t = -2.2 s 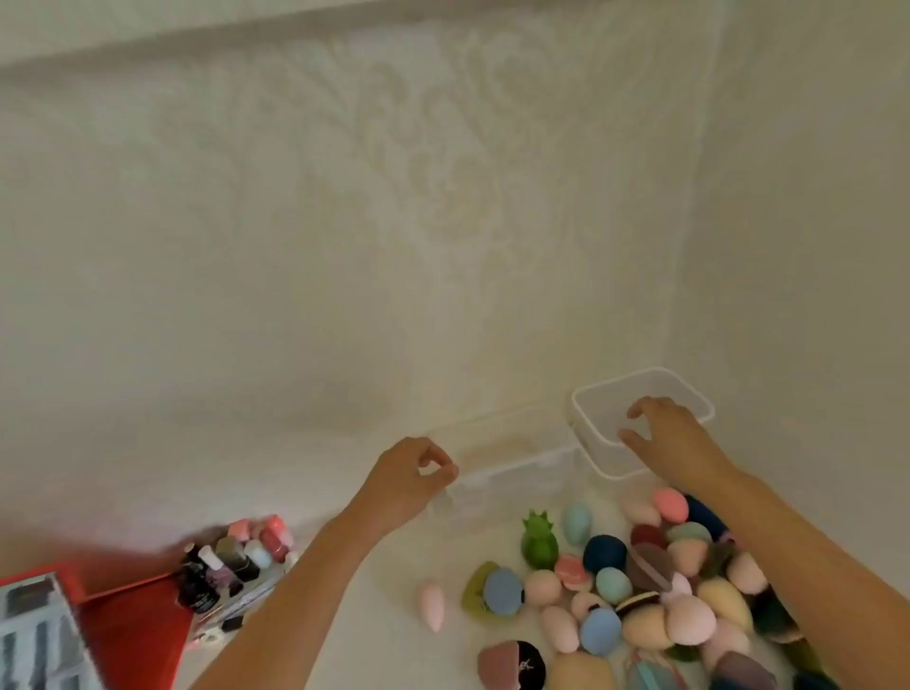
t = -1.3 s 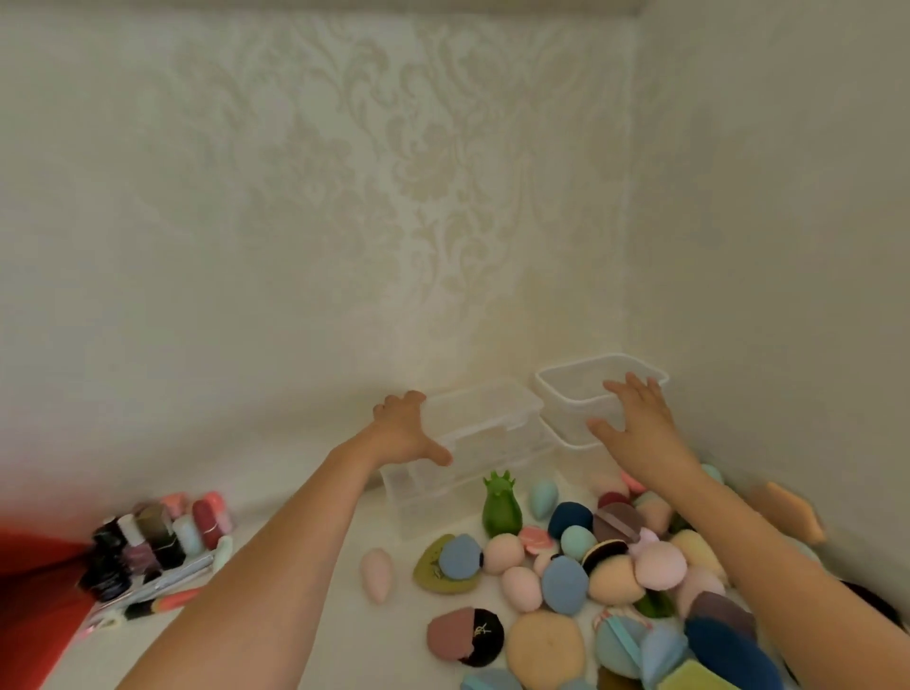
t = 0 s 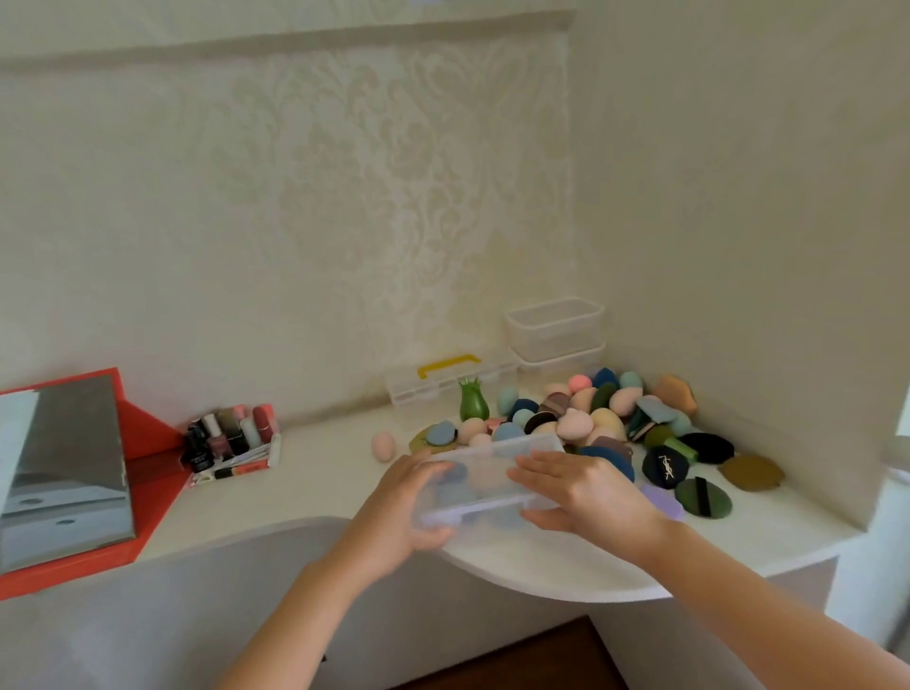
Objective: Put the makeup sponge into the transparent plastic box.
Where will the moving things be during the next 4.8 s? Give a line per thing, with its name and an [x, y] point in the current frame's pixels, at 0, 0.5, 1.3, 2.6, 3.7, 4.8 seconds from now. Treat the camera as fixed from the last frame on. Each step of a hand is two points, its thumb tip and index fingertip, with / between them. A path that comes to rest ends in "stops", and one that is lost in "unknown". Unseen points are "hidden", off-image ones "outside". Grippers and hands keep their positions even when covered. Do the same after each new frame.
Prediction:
clear plastic box with hinged lid: [488, 481] [485, 490] [490, 490] [477, 467] [307, 480] [365, 493]
round beige puff: [494, 476] [494, 476] [494, 476] [494, 476] [490, 478] [463, 395]
left hand: [455, 529]/[459, 464] [429, 508]/[435, 486] [430, 506]/[440, 498] [393, 403]/[390, 395] [263, 439]/[271, 439] [298, 494]/[305, 478]
right hand: [528, 531]/[517, 489] [533, 501]/[535, 499] [532, 485]/[497, 449] [533, 483]/[536, 463] [474, 463]/[482, 450] [459, 397]/[467, 385]

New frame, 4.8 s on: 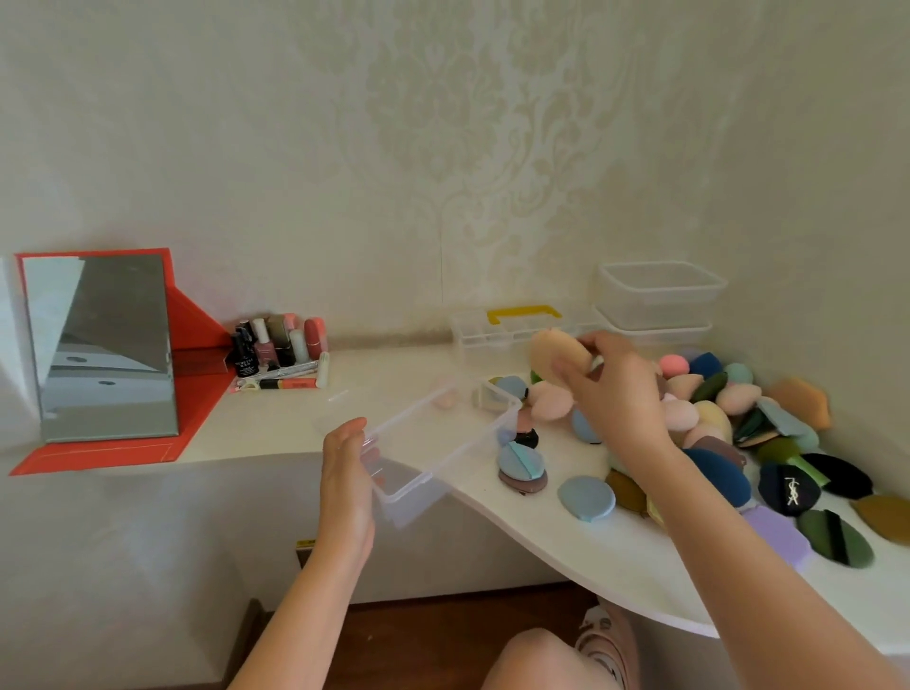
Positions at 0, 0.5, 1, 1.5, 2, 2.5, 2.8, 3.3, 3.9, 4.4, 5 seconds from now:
clear plastic box with hinged lid: [434, 445] [452, 433] [439, 429] [389, 419] [360, 411] [389, 404] [403, 400] [423, 380] [420, 386] [403, 415] [433, 431]
round beige puff: [557, 356] [397, 449] [394, 495] [349, 476] [294, 445] [335, 435] [363, 430] [363, 443] [359, 448] [360, 453] [382, 480]
olive and beige teardrop puff: [495, 397] [495, 397] [495, 397] [495, 397] [491, 388] [493, 362] [466, 344] [372, 408] [371, 423] [372, 441] [392, 470]
left hand: [357, 429]/[364, 412] [363, 424]/[372, 408] [381, 448]/[377, 428] [335, 434]/[320, 403] [301, 396]/[293, 369] [340, 393]/[332, 372] [365, 389]/[360, 375] [349, 404]/[355, 382] [348, 400]/[346, 385] [363, 417]/[348, 393] [370, 447]/[371, 410]
right hand: [560, 359]/[569, 346] [406, 445]/[423, 461] [395, 488]/[408, 511] [502, 352]/[497, 361] [491, 401]/[497, 378] [500, 355]/[508, 359] [465, 345]/[469, 341] [383, 398]/[386, 392] [385, 422]/[380, 404] [408, 411]/[404, 414] [650, 507]/[659, 470]

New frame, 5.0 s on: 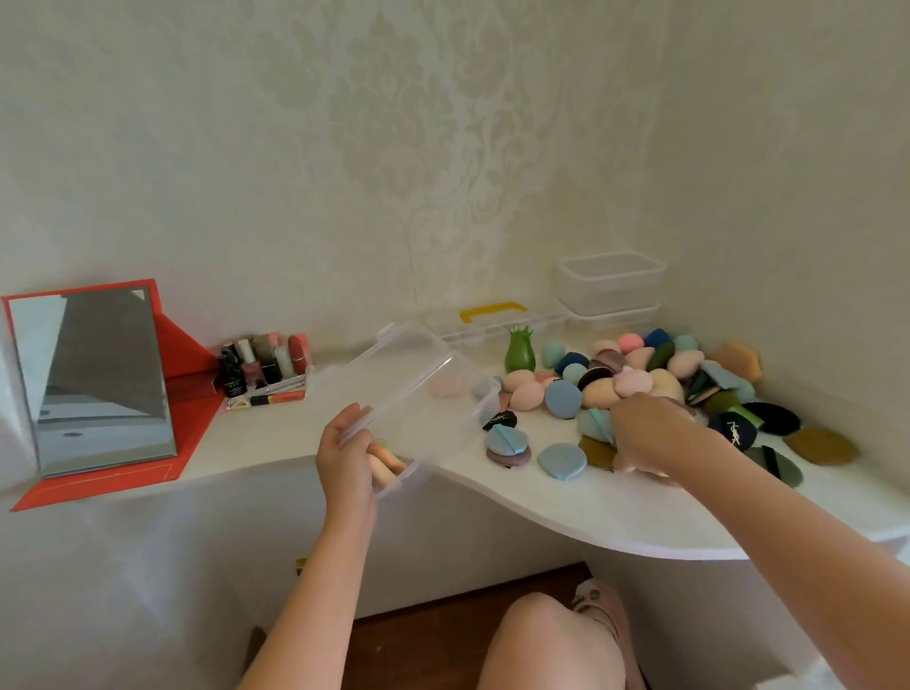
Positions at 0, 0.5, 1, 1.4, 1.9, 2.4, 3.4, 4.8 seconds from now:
clear plastic box with hinged lid: [422, 420] [435, 410] [446, 393] [443, 392] [449, 403] [456, 400] [527, 400] [524, 392]
round beige puff: [380, 469] [395, 458] [399, 461] [397, 461] [395, 468] [410, 452] [479, 441] [494, 450]
olive and beige teardrop puff: [388, 458] [401, 444] [408, 448] [404, 448] [405, 456] [419, 441] [490, 431] [504, 441]
green and beige hexagonal Beauty puff: [647, 462] [533, 340] [413, 420] [411, 431] [417, 442] [434, 422] [507, 412] [520, 428]
orange and green hexagonal puff: [737, 360] [737, 360] [737, 360] [737, 360] [737, 360] [737, 360] [716, 295] [498, 415]
left hand: [366, 440]/[363, 406] [381, 428]/[377, 397] [385, 421]/[375, 395] [387, 406]/[374, 396] [401, 415]/[373, 394] [408, 411]/[386, 376] [475, 399]/[459, 360] [502, 408]/[485, 367]
right hand: [618, 462]/[623, 430] [545, 328]/[544, 330] [417, 400]/[417, 399] [404, 417]/[406, 421] [424, 434]/[408, 436] [598, 336]/[588, 332] [741, 293]/[748, 288] [554, 380]/[533, 386]

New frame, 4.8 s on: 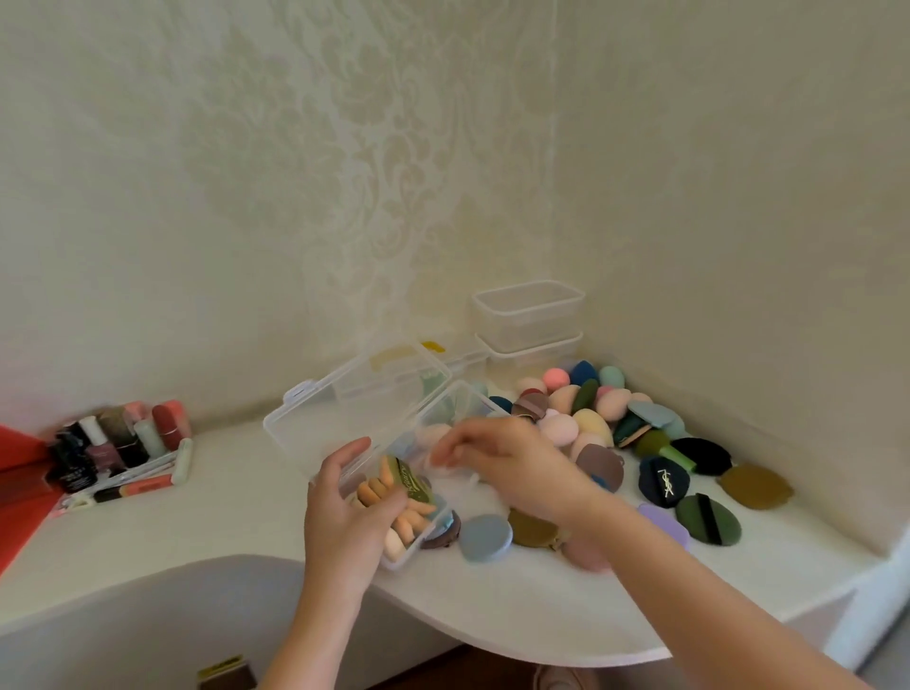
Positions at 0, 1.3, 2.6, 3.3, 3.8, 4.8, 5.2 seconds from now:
clear plastic box with hinged lid: [427, 462] [431, 465] [429, 460] [430, 457] [422, 467] [334, 425] [241, 429]
round beige puff: [391, 543] [395, 542] [378, 537] [379, 520] [371, 538] [272, 488] [185, 492]
olive and beige teardrop puff: [404, 531] [406, 529] [387, 522] [390, 507] [382, 523] [283, 473] [195, 476]
green and beige hexagonal Beauty puff: [415, 518] [417, 517] [398, 506] [400, 493] [395, 508] [297, 459] [207, 463]
orange and green hexagonal puff: [405, 487] [409, 487] [402, 492] [406, 485] [403, 493] [308, 446] [219, 455]
black and navy teardrop puff: [702, 455] [535, 407] [409, 478] [416, 481] [418, 483] [325, 437] [279, 456]
small dark green puff: [551, 462] [551, 462] [551, 462] [492, 438] [445, 418] [333, 418] [242, 430]
left hand: [402, 484]/[376, 437] [405, 480]/[373, 435] [375, 479]/[406, 460] [433, 550]/[421, 461] [394, 593]/[421, 459] [285, 500]/[310, 436] [180, 519]/[218, 455]
right hand: [457, 448]/[433, 458] [551, 394]/[517, 392] [539, 411]/[533, 413] [562, 440]/[556, 434] [448, 411]/[447, 408] [395, 317]/[391, 327] [377, 457]/[371, 426]

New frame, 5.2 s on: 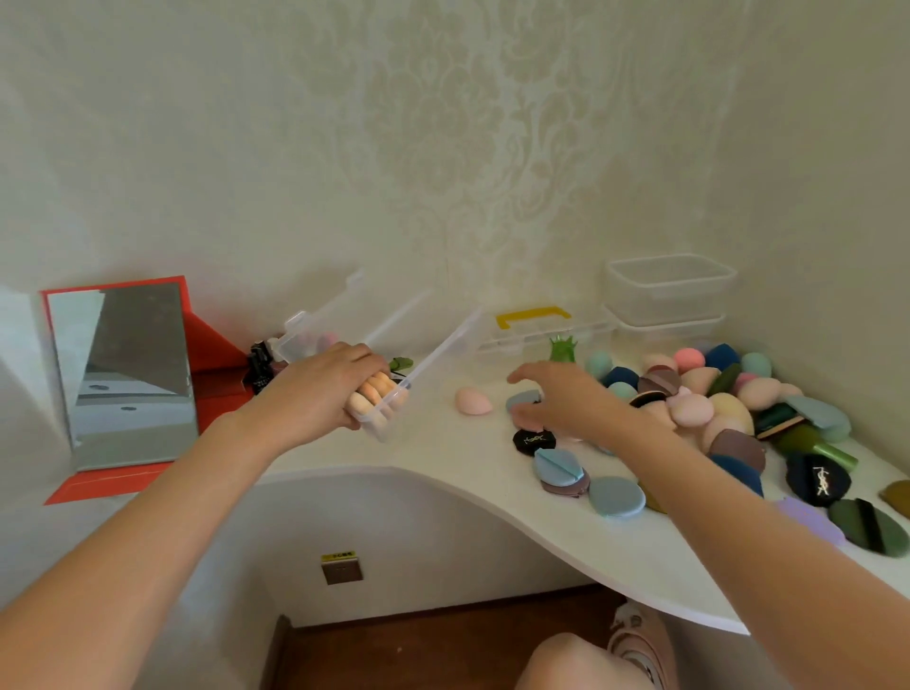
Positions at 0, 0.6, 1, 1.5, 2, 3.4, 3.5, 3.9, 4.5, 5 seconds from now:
clear plastic box with hinged lid: [405, 363] [398, 392] [411, 425] [407, 399] stops
round beige puff: [361, 407] [332, 431] [339, 436] [347, 404] stops
olive and beige teardrop puff: [370, 396] [345, 423] [352, 434] [362, 399] stops
green and beige hexagonal Beauty puff: [378, 387] [357, 417] [365, 432] [374, 399] stops
orange and green hexagonal puff: [387, 381] [366, 413] [377, 429] [388, 398] stops
black and navy teardrop puff: [432, 391] [375, 406] [391, 427] [401, 400] stops
small dark green puff: [401, 364] [389, 395] [414, 430] [422, 407] stops
green vase-shaped sponge case: [562, 351] [562, 351] [562, 351] [568, 359] [583, 310] [696, 366] [693, 366] [696, 372] [651, 352] [648, 346]
green dome-shaped case cap: [796, 440] [796, 440] [796, 440] [796, 440] [796, 440] [796, 440] [796, 440] [796, 440] [796, 440] [751, 362]
green mushroom-shaped sponge with handle: [832, 455] [832, 455] [832, 455] [832, 455] [832, 455] [832, 455] [832, 455] [832, 455] [832, 455] [752, 357]
pale pink egg-shaped sponge: [473, 401] [490, 408] [513, 405] stops
left hand: [357, 427]/[386, 381] [332, 421]/[376, 401] [322, 403]/[382, 397] [313, 396]/[385, 391] [317, 401]/[389, 342] [701, 396]/[691, 386] [699, 395]/[691, 387] [713, 423]/[695, 410] [687, 375]/[669, 364] [681, 358]/[666, 362]
right hand: [515, 405]/[508, 377] [515, 412]/[489, 408] [516, 413]/[492, 399] [552, 351]/[580, 330] [582, 293]/[590, 271] [676, 330]/[707, 348] [674, 333]/[705, 348] [669, 332]/[693, 350] [773, 412]/[836, 427] [781, 390]/[809, 402]

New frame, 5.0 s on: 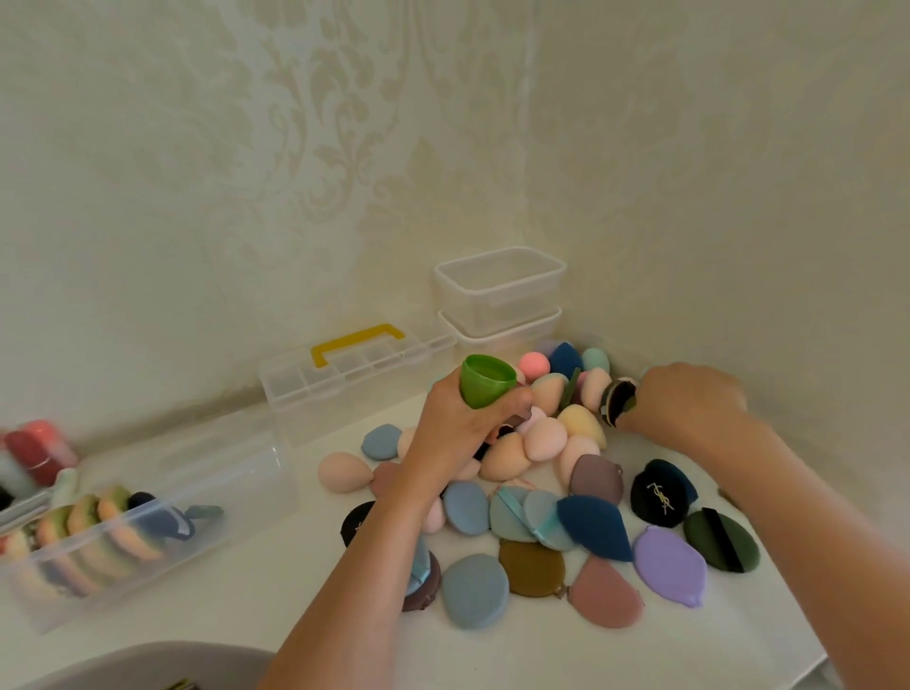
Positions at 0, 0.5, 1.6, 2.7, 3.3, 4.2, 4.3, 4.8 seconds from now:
clear plastic box with hinged lid: [148, 524] [148, 524] [148, 524] [148, 524] [148, 524] [148, 524] [148, 524] [183, 555]
green vase-shaped sponge case: [486, 383] [461, 371] [497, 381] [487, 365] [482, 356] [472, 340] [455, 338] [240, 417]
green dome-shaped case cap: [594, 377] [534, 293] [515, 337] [514, 342] [506, 342] [513, 325] [499, 326] [285, 382]
green mushroom-shaped sponge with handle: [597, 374] [494, 269] [503, 361] hidden hidden hidden hidden hidden
left hand: [526, 388]/[511, 396] [474, 350]/[483, 365] [498, 356]/[516, 384] [475, 343]/[503, 365] [469, 334]/[479, 371] [432, 351]/[415, 319] [353, 382]/[338, 356] [146, 509]/[173, 530]
right hand: [626, 397]/[652, 405] [495, 249]/[494, 281] [514, 295]/[489, 325] [488, 324]/[485, 336] [503, 311]/[492, 320] [477, 328]/[470, 313] [461, 350]/[462, 310] [207, 422]/[255, 389]

